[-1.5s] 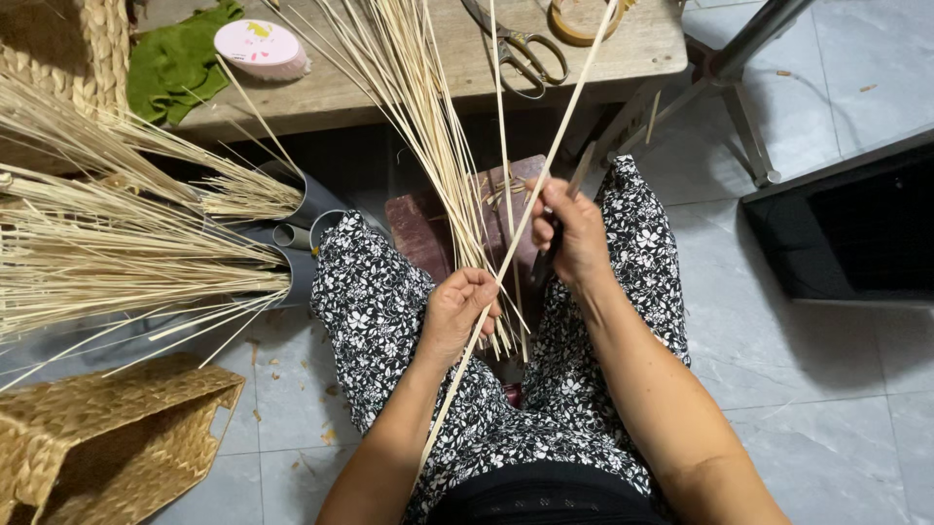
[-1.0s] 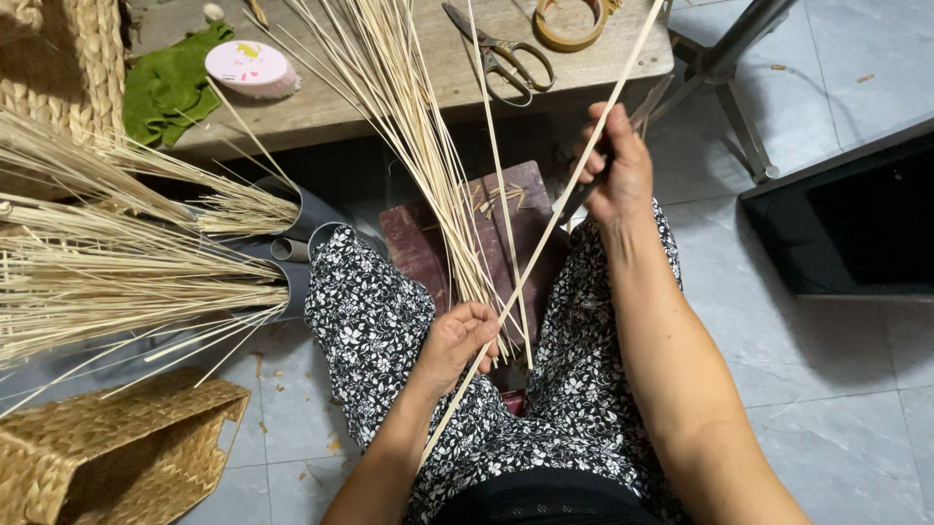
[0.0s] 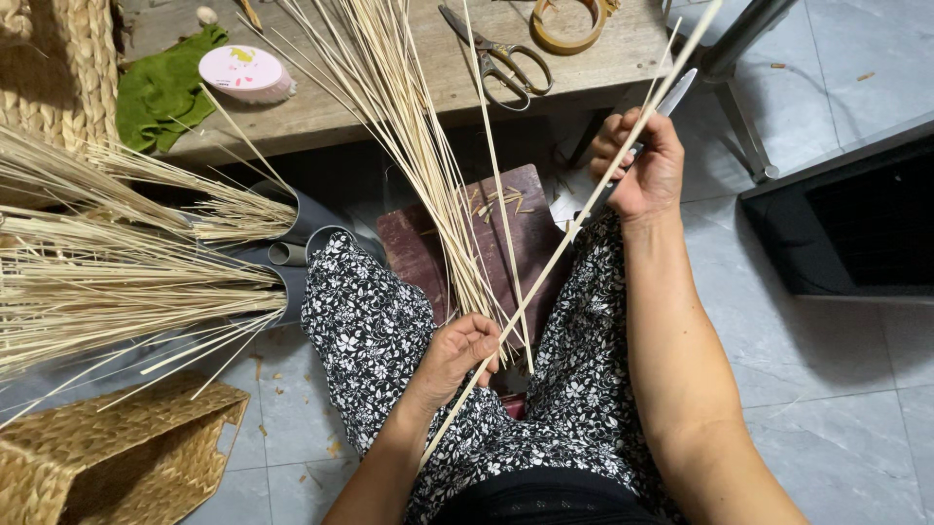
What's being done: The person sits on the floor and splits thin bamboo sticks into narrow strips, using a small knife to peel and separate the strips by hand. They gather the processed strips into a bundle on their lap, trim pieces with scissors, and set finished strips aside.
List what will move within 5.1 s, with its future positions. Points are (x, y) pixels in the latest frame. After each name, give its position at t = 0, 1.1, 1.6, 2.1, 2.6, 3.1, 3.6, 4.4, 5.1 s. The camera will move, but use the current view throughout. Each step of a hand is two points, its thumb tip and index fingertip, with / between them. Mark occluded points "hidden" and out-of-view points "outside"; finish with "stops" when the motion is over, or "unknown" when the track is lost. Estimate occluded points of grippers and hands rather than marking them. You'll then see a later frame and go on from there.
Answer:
small black-handled knife: (636, 143) (575, 191) (627, 157) (536, 254) (575, 202) hidden hidden (541, 376) (520, 446)
long bamboo strip: (569, 236) (529, 229) (470, 247) (467, 252) (443, 256) (210, 280) (247, 363) (459, 353) (452, 389)
long bamboo strip: hidden hidden (572, 217) (502, 203) (541, 154) (515, 187) stops
left hand: (495, 339)/(499, 338) (493, 328)/(497, 319) (473, 314)/(471, 314) (485, 297)/(482, 294) (445, 281)/(451, 265) (251, 289)/(227, 273) (225, 374)/(220, 368) (456, 361)/(451, 348) (446, 397)/(436, 388)
right hand: (647, 113)/(635, 127) (553, 152)/(548, 159) (624, 120)/(609, 125) (506, 205)/(497, 207) (549, 140)/(546, 128) (459, 301)/(440, 298) (554, 263)/(544, 260) (539, 342)/(485, 307) (517, 414)/(466, 354)

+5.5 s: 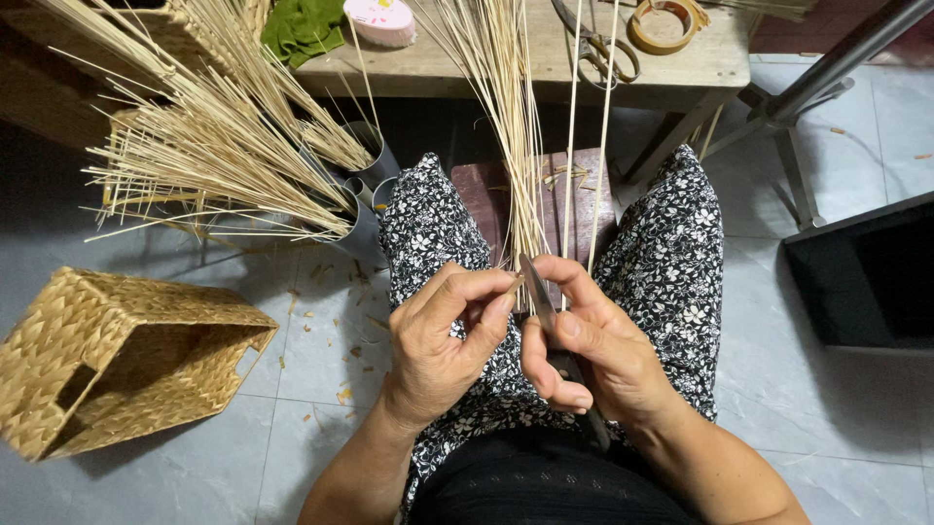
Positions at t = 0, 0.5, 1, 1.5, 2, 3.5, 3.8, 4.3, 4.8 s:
small black-handled knife: (562, 350) (562, 351) (565, 351) (589, 326) (577, 324) (576, 290) (557, 313) (547, 313) (514, 344)
long bamboo strip: (515, 280) (517, 280) (520, 290) (527, 294) (521, 283) (612, 212) (658, 170) (704, 156) (501, 193)
left hand: (508, 294)/(504, 277) (511, 293)/(509, 278) (513, 300)/(511, 286) (524, 312)/(524, 287) (512, 297)/(520, 280) (498, 286)/(512, 285) (506, 289)/(511, 293) (499, 264)/(486, 231) (517, 153)/(527, 158)
right hand: (566, 312)/(524, 269) (569, 312)/(531, 271) (566, 310)/(533, 288) (595, 281)/(567, 253) (560, 271)/(544, 256) (574, 250)/(560, 245) (544, 272)/(535, 266) (533, 269)/(521, 268) (479, 305)/(476, 308)

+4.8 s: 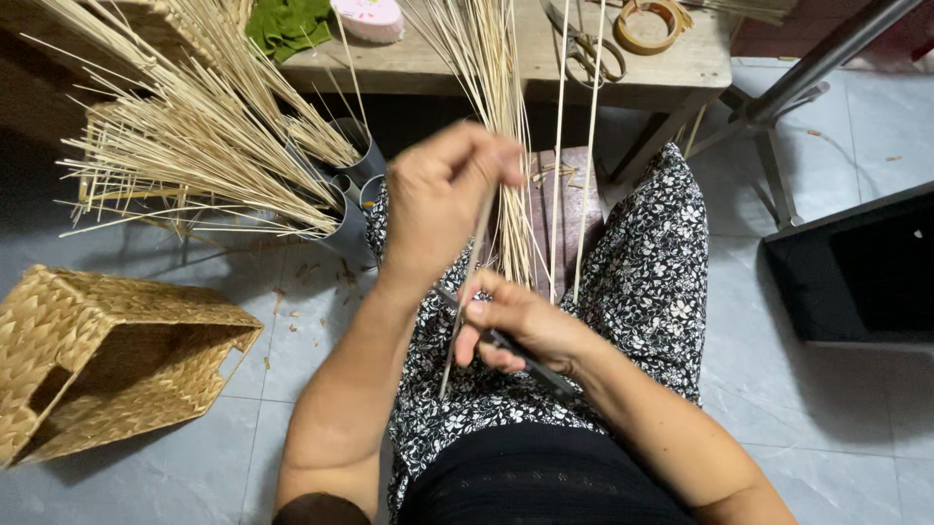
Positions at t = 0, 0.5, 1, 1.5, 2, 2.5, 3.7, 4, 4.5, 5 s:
small black-handled knife: (504, 341) (530, 342) (536, 283) hidden hidden hidden hidden hidden hidden hidden
long bamboo strip: (490, 190) (392, 112) (480, 173) (484, 169) (474, 180) (464, 186) (465, 161) (461, 158) (283, 99) (365, 133)
thin bamboo strip: hidden hidden hidden (524, 189) (532, 158) (528, 150) (559, 104) (550, 105) stops
left hand: (507, 149)/(516, 154) (358, 24)/(381, 25) (478, 142)/(479, 132) (488, 177)/(495, 166) (482, 189)/(482, 176) (474, 200)/(477, 192) (471, 172)/(473, 159) (470, 164)/(471, 154) (245, 67)/(243, 55) outside/(12, 317)
right hand: (468, 302)/(465, 305) (499, 304)/(492, 308) (506, 250)/(505, 254) (547, 231)/(545, 237) (545, 213)/(543, 216) (532, 224)/(527, 224) (544, 226)/(561, 206) (489, 265)/(481, 257) (517, 261)/(511, 272) (607, 193)/(601, 185)

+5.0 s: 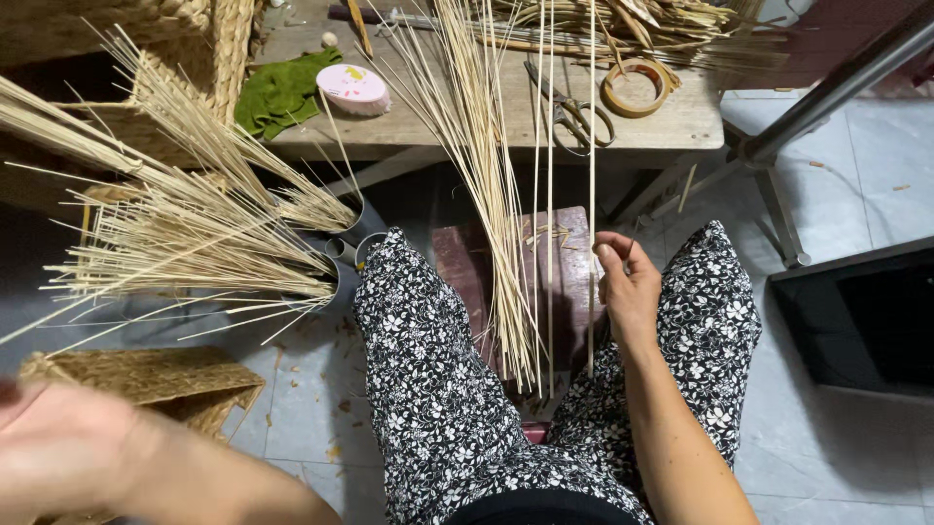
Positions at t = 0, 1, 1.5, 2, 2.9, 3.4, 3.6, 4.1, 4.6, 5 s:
small black-handled knife: hidden (584, 350) (566, 357) (574, 376) (572, 380) (573, 382) (573, 383) (573, 378) (572, 380) (566, 375)
long bamboo strip: (351, 221) (514, 281) (535, 287) (546, 294) (544, 296) (544, 295) (542, 295) (540, 299) stops
left hand: outside/(6, 418) (513, 289)/(519, 266) (535, 303)/(534, 280) (542, 309)/(542, 288) (540, 314)/(542, 288) (540, 316)/(542, 290) (541, 315)/(543, 290) (537, 311)/(537, 294) (538, 315)/(531, 307) (529, 306)/(528, 299)
right hand: (604, 246)/(598, 237) (587, 335)/(572, 262) (568, 335)/(543, 281) (586, 346)/(561, 295) (581, 347)/(559, 301) (580, 347)/(556, 304) (578, 345)/(554, 302) (578, 336)/(553, 300) (576, 339)/(553, 301) (566, 334)/(544, 299)

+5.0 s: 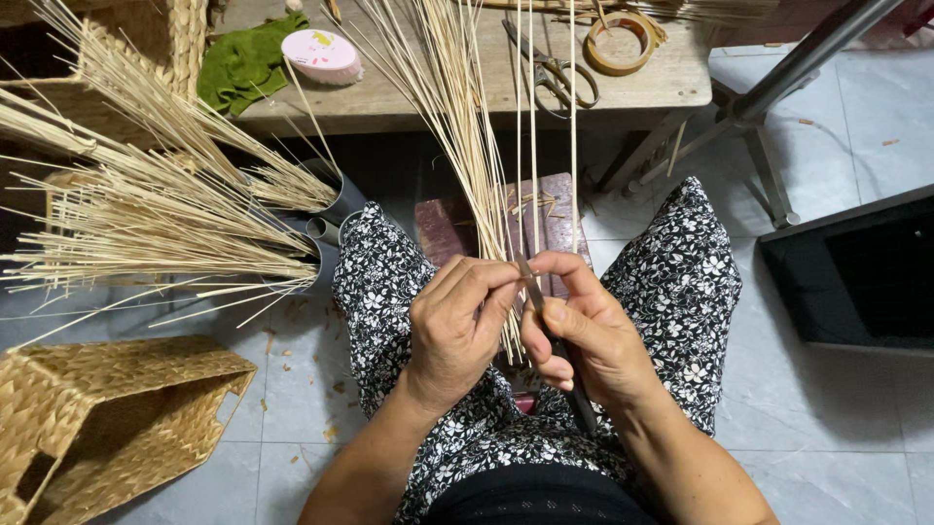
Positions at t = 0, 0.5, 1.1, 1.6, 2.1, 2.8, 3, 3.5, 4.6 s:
small black-handled knife: (555, 344) (534, 363) (508, 297) (493, 257) (462, 299) (532, 197) (568, 219) hidden hidden
long bamboo strip: (522, 274) (478, 297) (460, 319) (486, 341) (438, 314) (379, 314) (170, 429) (412, 198) hidden
left hand: (515, 276)/(513, 269) (496, 319)/(482, 306) (485, 365)/(477, 366) (472, 435)/(463, 417) (448, 331)/(466, 361) (276, 509)/(275, 516) (194, 495)/(216, 507) (429, 201)/(445, 213) (501, 229)/(473, 209)
right hand: (554, 303)/(530, 269) (520, 335)/(496, 309) (476, 333)/(454, 299) (488, 262)/(476, 234) (449, 304)/(437, 255) (509, 178)/(500, 148) (544, 160)/(538, 140) (534, 190)/(531, 184) (509, 231)/(523, 234)

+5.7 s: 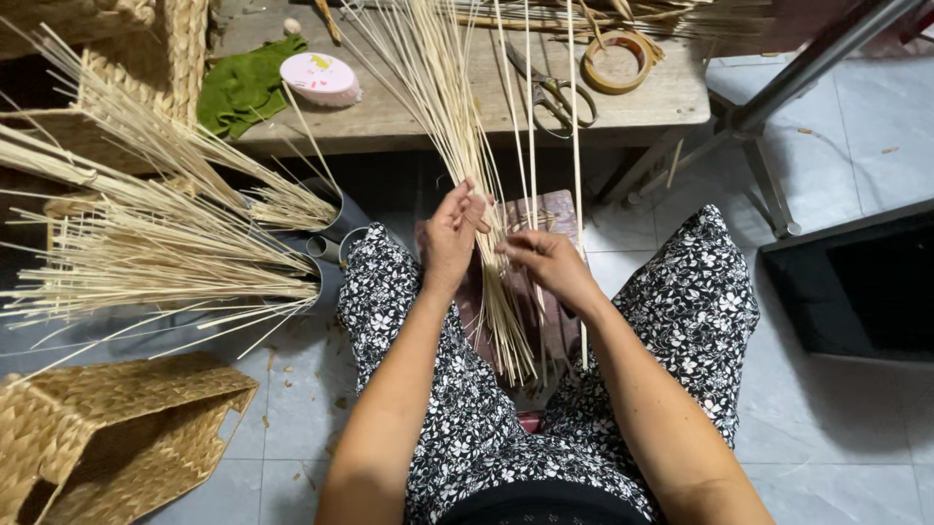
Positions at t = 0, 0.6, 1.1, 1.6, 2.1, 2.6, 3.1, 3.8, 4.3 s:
thin bamboo strip: (522, 172) (522, 172) (522, 172) (519, 178) (524, 194) (472, 227) (491, 220) hidden hidden
left hand: (481, 202)/(474, 179) (450, 183)/(437, 157) (500, 224)/(451, 192) (505, 243)/(457, 203) (502, 225)/(501, 213) (456, 166)/(465, 153) (480, 199)/(480, 182) (487, 210)/(477, 190) (499, 239)/(489, 213)
right hand: (506, 249)/(498, 250) (499, 250)/(493, 249) (534, 231)/(534, 209) (519, 234)/(521, 238) (531, 225)/(524, 221) (486, 276)/(484, 278) (499, 252)/(498, 251) (504, 275)/(509, 271) (514, 251)/(521, 252)

